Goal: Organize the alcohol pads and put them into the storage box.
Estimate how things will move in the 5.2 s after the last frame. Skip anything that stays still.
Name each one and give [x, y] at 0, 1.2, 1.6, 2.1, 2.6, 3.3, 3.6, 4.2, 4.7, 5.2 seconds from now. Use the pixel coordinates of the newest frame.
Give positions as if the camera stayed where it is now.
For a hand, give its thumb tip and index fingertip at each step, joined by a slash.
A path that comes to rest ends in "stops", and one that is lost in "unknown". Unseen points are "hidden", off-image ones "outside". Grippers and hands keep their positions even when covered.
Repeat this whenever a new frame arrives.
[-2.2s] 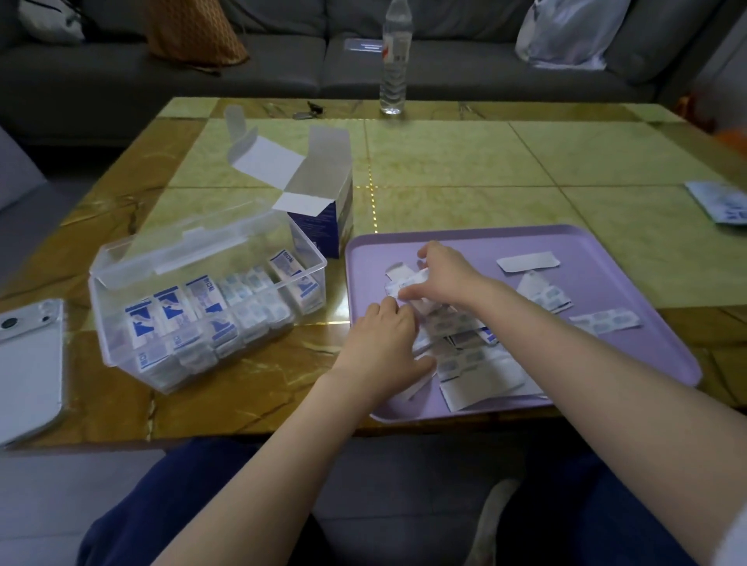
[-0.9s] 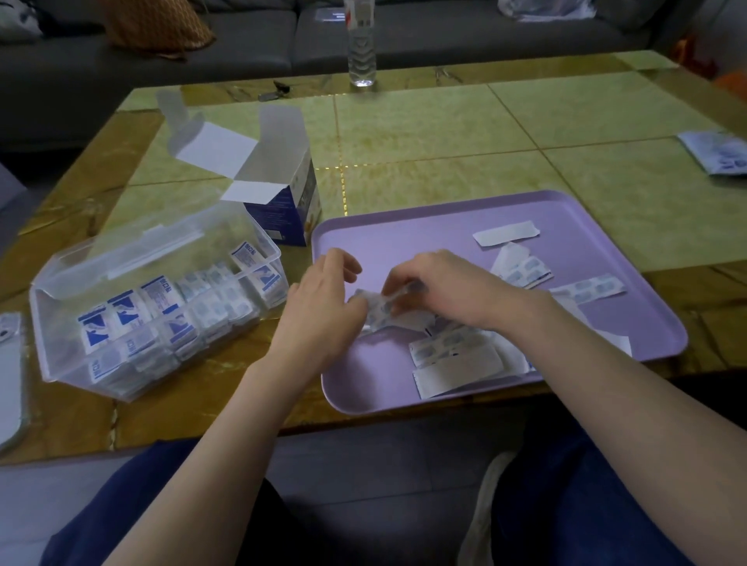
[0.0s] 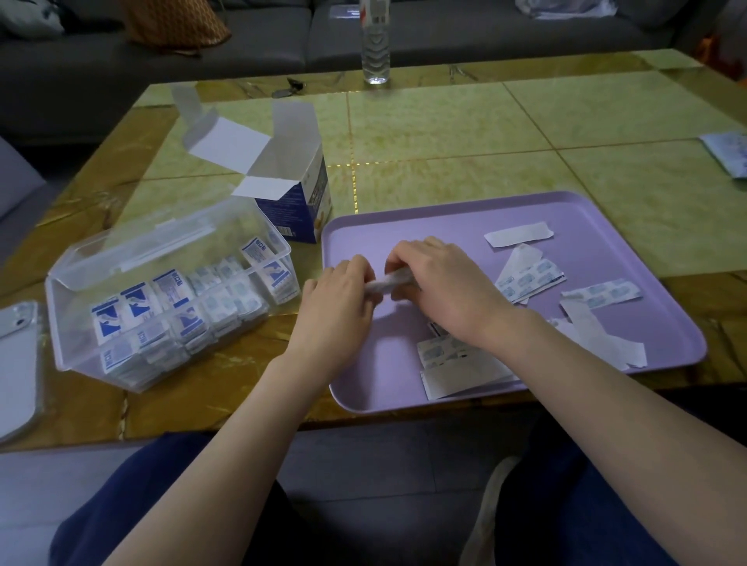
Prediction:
stack of pale blue patterned pads: [389, 282] [381, 282] [378, 285] [379, 293] [350, 291] [187, 303] [33, 303] [86, 290] [95, 317] [101, 322]
left hand: [376, 283]/[371, 280] [364, 285]/[374, 262] [364, 289]/[365, 278] [367, 293]/[365, 283] [330, 279]/[341, 277] [184, 283]/[193, 293] [50, 270]/[64, 268] [46, 312]/[44, 279] [50, 312]/[37, 277] [49, 313]/[37, 279]
right hand: [391, 284]/[388, 266] [398, 284]/[376, 262] [391, 292]/[369, 279] [393, 285]/[370, 283] [375, 297]/[372, 278] [234, 298]/[219, 295] [95, 281]/[97, 275] [124, 281]/[160, 288] [111, 296]/[137, 304] [129, 289]/[142, 301]

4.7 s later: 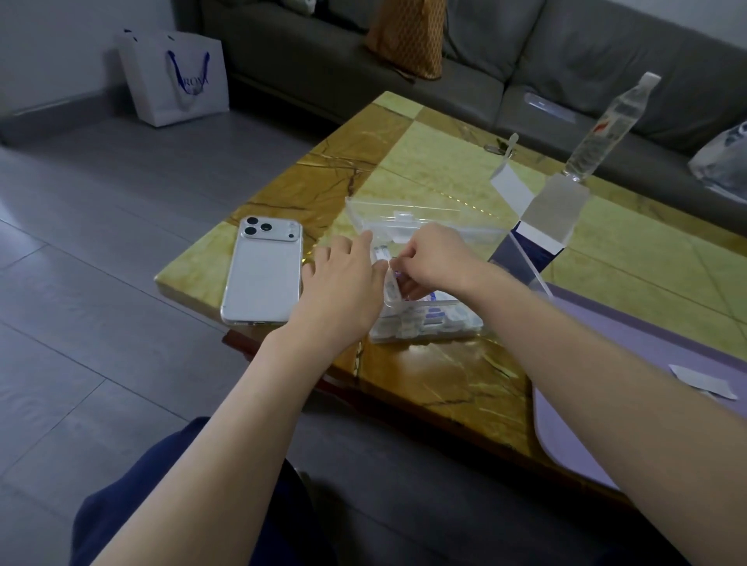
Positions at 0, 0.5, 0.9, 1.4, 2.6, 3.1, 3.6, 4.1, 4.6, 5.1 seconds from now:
stack of blue-and-white labeled pads: hidden hidden hidden hidden [688, 407] [683, 407] [669, 407] [677, 410] [673, 398] [657, 405]
left hand: [378, 254]/[365, 220] [379, 255]/[365, 222] [380, 255]/[367, 221] [379, 255]/[367, 223] [649, 426]/[651, 395] [648, 396]/[645, 370] [659, 423]/[643, 387] [660, 429]/[645, 388] [647, 415]/[626, 385] [637, 414]/[613, 377]
right hand: [390, 258]/[395, 272] [402, 260]/[404, 273] [418, 265]/[419, 279] [410, 269]/[413, 283] [692, 424]/[696, 441] [694, 395]/[680, 369] [686, 388]/[685, 375] [709, 401]/[699, 395] [671, 383]/[661, 385] [644, 412]/[636, 377]

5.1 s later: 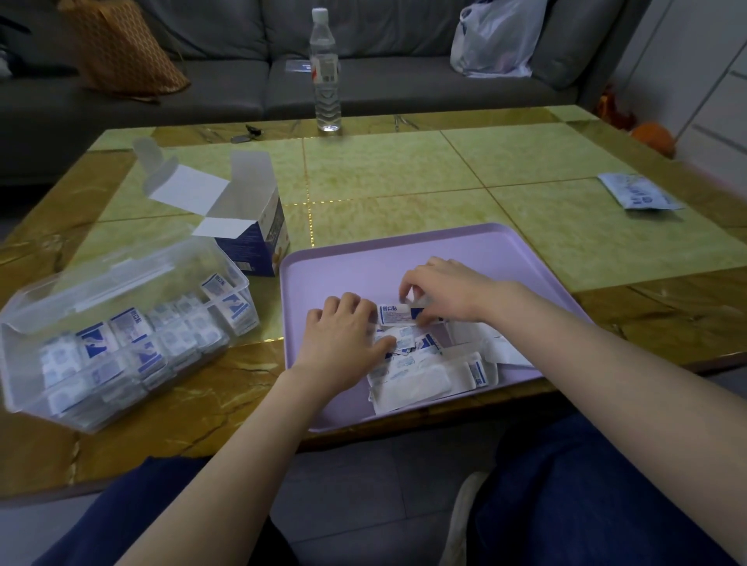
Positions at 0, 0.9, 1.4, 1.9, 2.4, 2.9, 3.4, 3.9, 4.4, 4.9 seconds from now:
stack of blue-and-white labeled pads: [404, 314] [403, 302] [329, 294] [335, 300] [329, 305] [334, 309] [313, 302] [163, 311] [24, 310] [83, 340]
left hand: [395, 330]/[375, 307] [390, 334]/[369, 293] [316, 291]/[310, 297] [316, 308]/[313, 299] [313, 309]/[313, 302] [316, 318]/[319, 308] [294, 294]/[295, 304] [151, 290]/[166, 294] outside [2, 356]/[3, 319]
right hand: [411, 321]/[398, 292] [413, 303]/[418, 284] [337, 293]/[328, 278] [361, 305]/[336, 285] [341, 296]/[323, 297] [348, 302]/[330, 301] [334, 301]/[322, 295] [220, 309]/[202, 288] [51, 291]/[83, 298] [103, 338]/[119, 337]

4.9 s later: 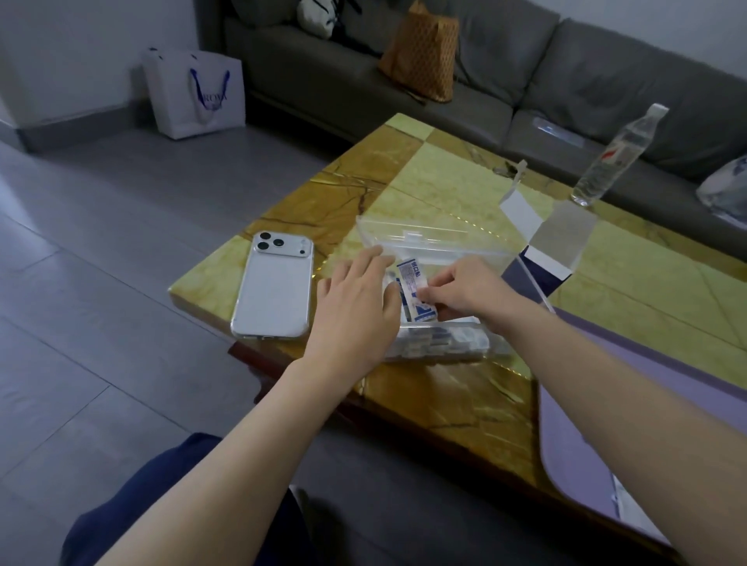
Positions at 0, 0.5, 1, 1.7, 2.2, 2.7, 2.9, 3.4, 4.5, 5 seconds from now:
stack of blue-and-white labeled pads: [416, 289] [442, 291] [433, 296] [429, 297] [432, 298] [433, 298] [432, 300] stops
stack of mixed printed pads: [604, 438] [604, 438] [604, 438] [604, 438] [604, 438] [604, 438] [604, 438] [604, 438] [611, 401] [608, 370]
left hand: [394, 276]/[393, 247] [391, 277]/[393, 246] [392, 279]/[394, 249] [393, 279]/[396, 251] [392, 278]/[397, 252] [391, 278]/[397, 244] [430, 288]/[445, 250] [609, 415]/[617, 389] [605, 411]/[609, 391] [606, 351]/[602, 349]
right hand: [416, 293]/[419, 297] [443, 292]/[447, 299] [427, 297]/[439, 307] [408, 285]/[447, 301] [413, 279]/[445, 294] [438, 274]/[453, 300] [483, 263]/[483, 249] [621, 393]/[623, 376] [629, 417]/[631, 392] [655, 406]/[640, 401]

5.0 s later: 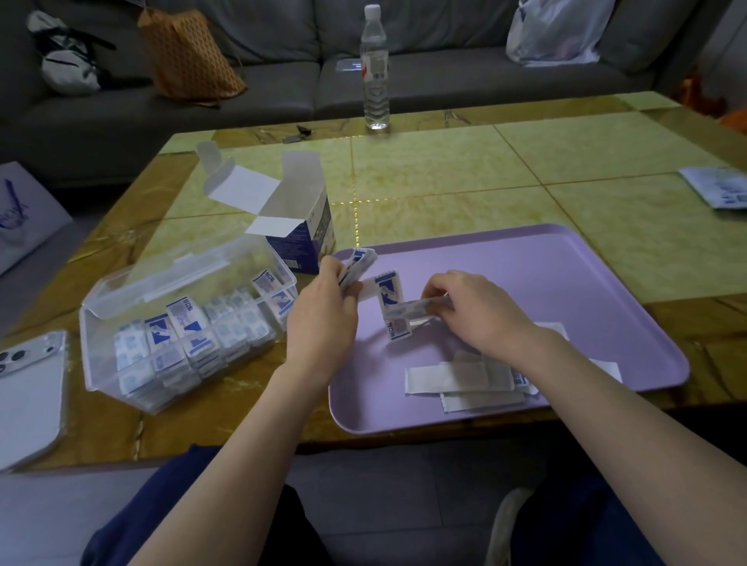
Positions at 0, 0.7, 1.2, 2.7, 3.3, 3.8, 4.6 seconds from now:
stack of mixed printed pads: [379, 289] [392, 296] [373, 278] [392, 319] [397, 296] [393, 325] [394, 327]
single white pad packet: hidden hidden [391, 265] hidden [433, 303] stops
left hand: [355, 278]/[345, 280] [382, 292]/[373, 295] [368, 273]/[364, 280] [381, 331]/[372, 317] [381, 302]/[378, 300] [374, 325]/[376, 311] [374, 323]/[374, 320]
right hand: [432, 296]/[422, 298] [408, 313]/[402, 307] [427, 312]/[410, 305] [418, 325]/[391, 276] [415, 289]/[408, 259] [420, 318]/[392, 313] [410, 318]/[388, 317]

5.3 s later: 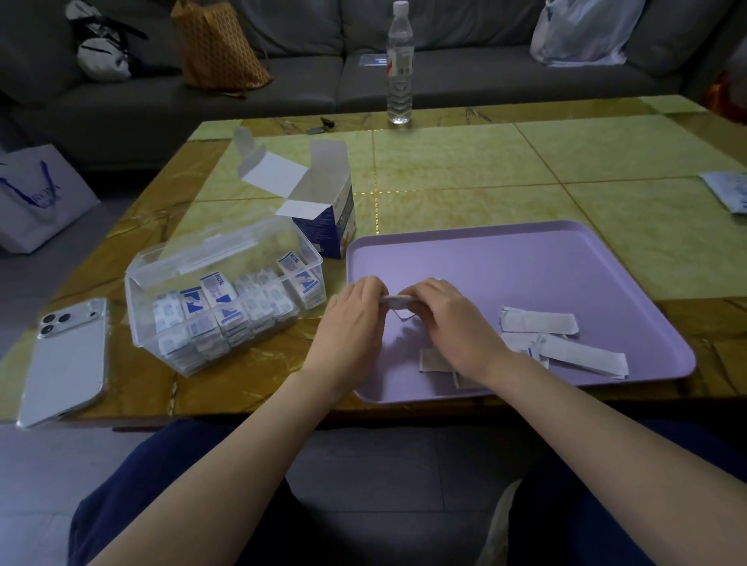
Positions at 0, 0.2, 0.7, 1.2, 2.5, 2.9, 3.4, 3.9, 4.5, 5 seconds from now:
stack of mixed printed pads: [397, 302] [381, 294] [266, 279] [170, 256] [238, 287] [237, 287] [238, 287] [243, 291] [249, 296] [249, 296]
small bunch of white pad packets: [539, 322] [539, 322] [539, 322] [539, 322] [539, 322] [539, 322] [539, 322] [539, 322] [518, 313] [527, 323]
left hand: [384, 297]/[383, 299] [369, 294]/[367, 292] [264, 271]/[259, 269] [156, 266]/[146, 235] [142, 302]/[125, 270] [145, 302]/[127, 271] [143, 304]/[130, 270] [233, 296]/[248, 271] [469, 354]/[454, 312] [483, 360]/[463, 348]
right hand: [412, 304]/[399, 300] [402, 309]/[389, 301] [297, 278]/[289, 269] [182, 250]/[202, 259] [251, 282]/[260, 284] [254, 297]/[265, 287] [250, 293]/[261, 282] [304, 245]/[301, 232] [501, 320]/[508, 297] [516, 328]/[520, 313]

